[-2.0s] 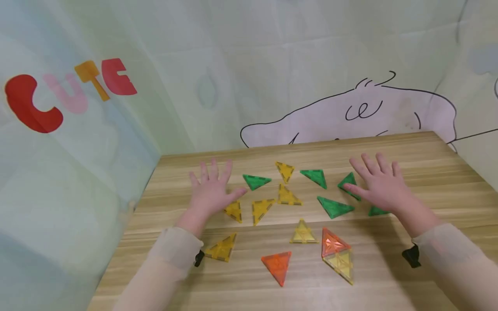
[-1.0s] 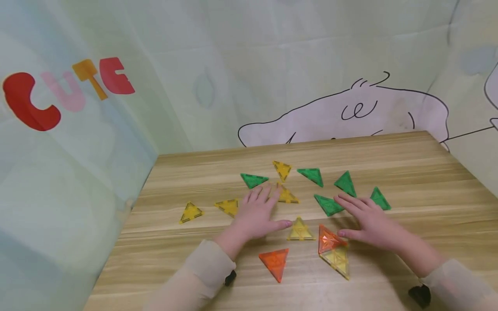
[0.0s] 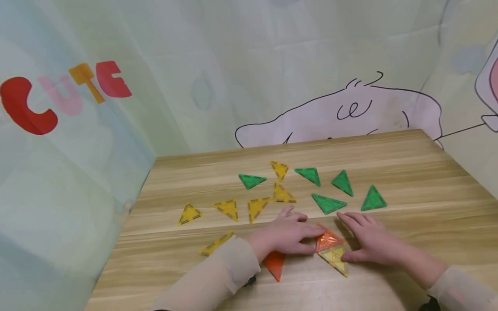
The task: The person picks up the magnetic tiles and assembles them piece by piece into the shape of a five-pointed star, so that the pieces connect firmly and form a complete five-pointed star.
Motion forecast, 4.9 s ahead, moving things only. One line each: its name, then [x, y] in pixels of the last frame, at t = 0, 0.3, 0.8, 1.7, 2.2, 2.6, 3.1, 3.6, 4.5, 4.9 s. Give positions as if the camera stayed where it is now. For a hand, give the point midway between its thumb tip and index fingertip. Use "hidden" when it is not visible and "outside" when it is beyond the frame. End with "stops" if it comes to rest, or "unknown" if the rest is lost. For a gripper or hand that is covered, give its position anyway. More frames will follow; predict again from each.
orange triangle tile: [327, 239] [322, 236] [320, 245] [311, 249] [311, 250] [316, 239] [306, 230] [298, 228] [289, 229] [289, 229]
pale yellow triangle tile: [335, 257] [343, 259] [341, 254] [331, 253] [328, 255] [332, 242] [318, 237] [312, 233] [303, 234] [304, 234]
pale yellow triangle tile: [297, 227] [297, 227] [297, 227] [290, 223] [290, 228] [287, 231] [289, 236] [286, 238] [276, 237] [276, 236]
left hand: [312, 238] [306, 237] [301, 244] [287, 242] [274, 231] [272, 232] [272, 240] [270, 246] [263, 245] [263, 242]
right hand: [327, 232] [335, 233] [328, 225] [312, 222] [300, 234] [309, 233] [301, 227] [292, 223] [288, 228] [287, 228]

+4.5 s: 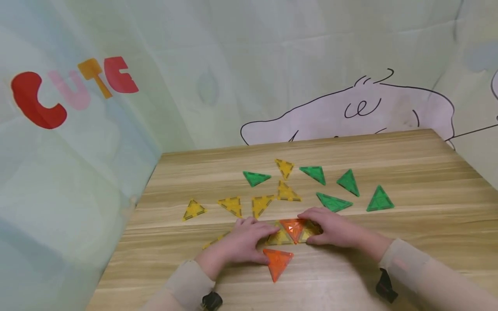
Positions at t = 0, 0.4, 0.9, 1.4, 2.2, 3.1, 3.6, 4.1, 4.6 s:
pale yellow triangle tile: [194, 209] [194, 209] [194, 209] [194, 209] [194, 209] [194, 209] [194, 209] [190, 219] [189, 217]
left hand: [267, 243] [266, 240] [272, 238] [269, 237] [267, 234] [219, 233] [197, 219] [183, 218] [184, 215]
right hand: [291, 227] [291, 227] [291, 227] [291, 227] [290, 227] [297, 222] [300, 223] stops

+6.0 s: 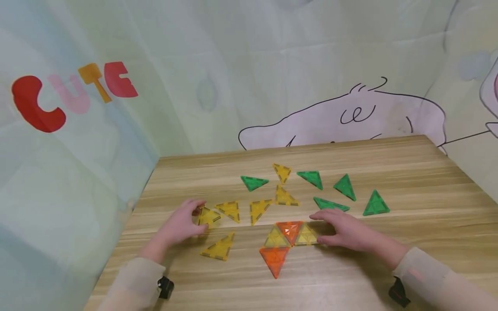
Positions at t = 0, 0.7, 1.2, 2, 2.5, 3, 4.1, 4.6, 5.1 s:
orange triangle tile: [289, 231] [289, 231] [289, 231] [289, 231] [289, 231] [289, 231] [291, 229] [291, 229] [300, 230]
pale yellow triangle tile: [305, 236] [305, 236] [305, 236] [305, 236] [305, 236] [305, 236] [306, 234] [305, 235] [314, 245]
pale yellow triangle tile: [275, 238] [275, 238] [275, 238] [275, 238] [275, 238] [275, 238] [278, 239] [278, 239] [286, 232]
orange triangle tile: [274, 259] [274, 259] [274, 259] [274, 259] [274, 259] [276, 259] [276, 257] [276, 257] [278, 249]
pale yellow triangle tile: [208, 217] [266, 228] [297, 247] [308, 256] [313, 261] [309, 260] [294, 265] stops
left hand: [199, 212] [258, 222] [288, 239] [295, 247] [281, 243] [267, 240] [270, 244] [270, 245] [266, 234]
right hand: [303, 227] [299, 227] [302, 238] [303, 251] [309, 255] [307, 257] [300, 233] [296, 227] [302, 229]

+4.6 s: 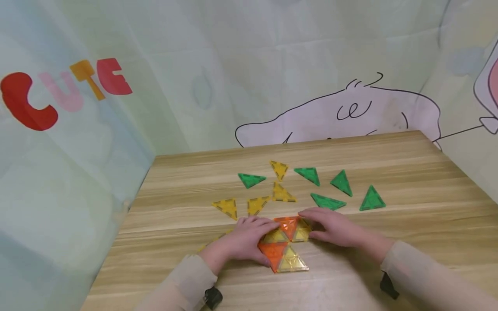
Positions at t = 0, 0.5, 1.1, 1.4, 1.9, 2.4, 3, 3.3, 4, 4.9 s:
orange triangle tile: [288, 225] [298, 226] [304, 230] [304, 230] [303, 230] [303, 230] [300, 230] [299, 230] [293, 234] [293, 234]
pale yellow triangle tile: [302, 232] [311, 241] [308, 250] [307, 249] [308, 251] stops
pale yellow triangle tile: [275, 236] [283, 229] [288, 225] [288, 224] [288, 225] [288, 225] [284, 225] stops
orange triangle tile: [274, 254] [275, 246] [274, 232] [275, 232] [275, 233] [275, 233] [271, 234] stops
pale yellow triangle tile: [291, 262] [291, 261] [278, 253] [277, 251] [278, 252] [278, 252] [275, 253] stops
left hand: [268, 242] [263, 231] [264, 231] [267, 236] [269, 235] [268, 236] [265, 237] [264, 237] [238, 220] [218, 208]
right hand: [293, 224] [299, 225] [299, 230] [295, 229] [290, 226] [293, 231] [290, 231] [289, 231] [280, 217] [245, 205]

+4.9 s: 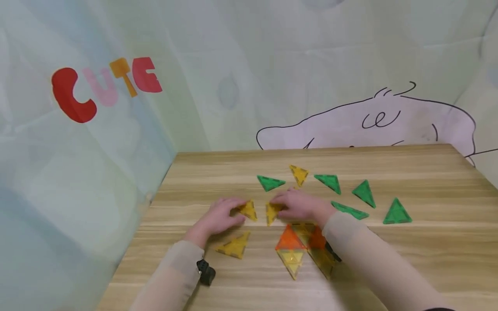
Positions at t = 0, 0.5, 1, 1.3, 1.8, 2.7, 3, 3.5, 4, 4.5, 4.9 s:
orange triangle tile: [317, 240] [317, 240] [317, 240] [317, 240] [317, 240] [321, 244] [321, 244] [340, 250] stops
pale yellow triangle tile: [324, 261] [324, 261] [324, 261] [324, 261] [324, 261] [324, 260] [323, 260] [344, 268] stops
pale yellow triangle tile: [302, 232] [302, 232] [302, 232] [302, 232] [302, 232] [303, 229] [305, 233] [323, 236] stops
orange triangle tile: [289, 240] [289, 240] [289, 240] [289, 240] [289, 240] [288, 240] [288, 240] [307, 246] stops
pale yellow triangle tile: [291, 262] [291, 262] [291, 262] [291, 262] [291, 262] [291, 260] [291, 260] [311, 267] stops
amber right-triangle tile: [272, 211] [271, 207] [269, 206] [260, 205] [260, 205] [268, 199] stops
amber right-triangle tile: [236, 246] [236, 246] [236, 246] [236, 246] [236, 246] [257, 249] [265, 246] [272, 241] [273, 238] [285, 226] [291, 222]
amber right-triangle tile: [302, 199] [302, 199] [302, 199] [302, 199] [302, 199] [302, 199] [302, 199] [302, 199] [301, 201] [305, 214] [303, 213]
left hand: [237, 208] [235, 210] [235, 206] [234, 207] [233, 207] [248, 224] [256, 221] [259, 230] [259, 237] [272, 232] [282, 220]
right hand: [264, 207] [267, 207] [261, 205] [255, 205] [260, 203] [283, 229] [285, 234] [302, 233] [292, 205] [297, 212] [297, 212]

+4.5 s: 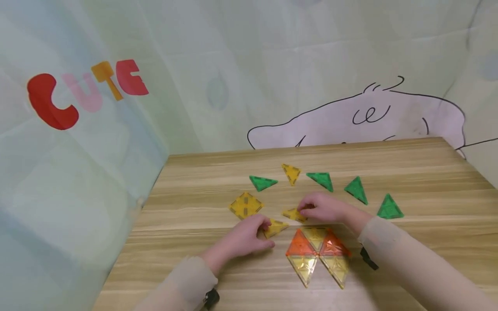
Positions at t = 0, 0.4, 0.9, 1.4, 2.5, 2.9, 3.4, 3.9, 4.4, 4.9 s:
amber right-triangle tile: [273, 228] [279, 223] [277, 218] [277, 212] [280, 212] stops
left hand: [263, 233] [273, 221] [267, 214] [266, 208] [270, 207] [269, 207] [269, 207] [269, 207] [267, 202] [281, 178]
right hand: [288, 211] [289, 211] [289, 210] [291, 208] [285, 206] [284, 207] [284, 206] [284, 206] [291, 199] [312, 182]

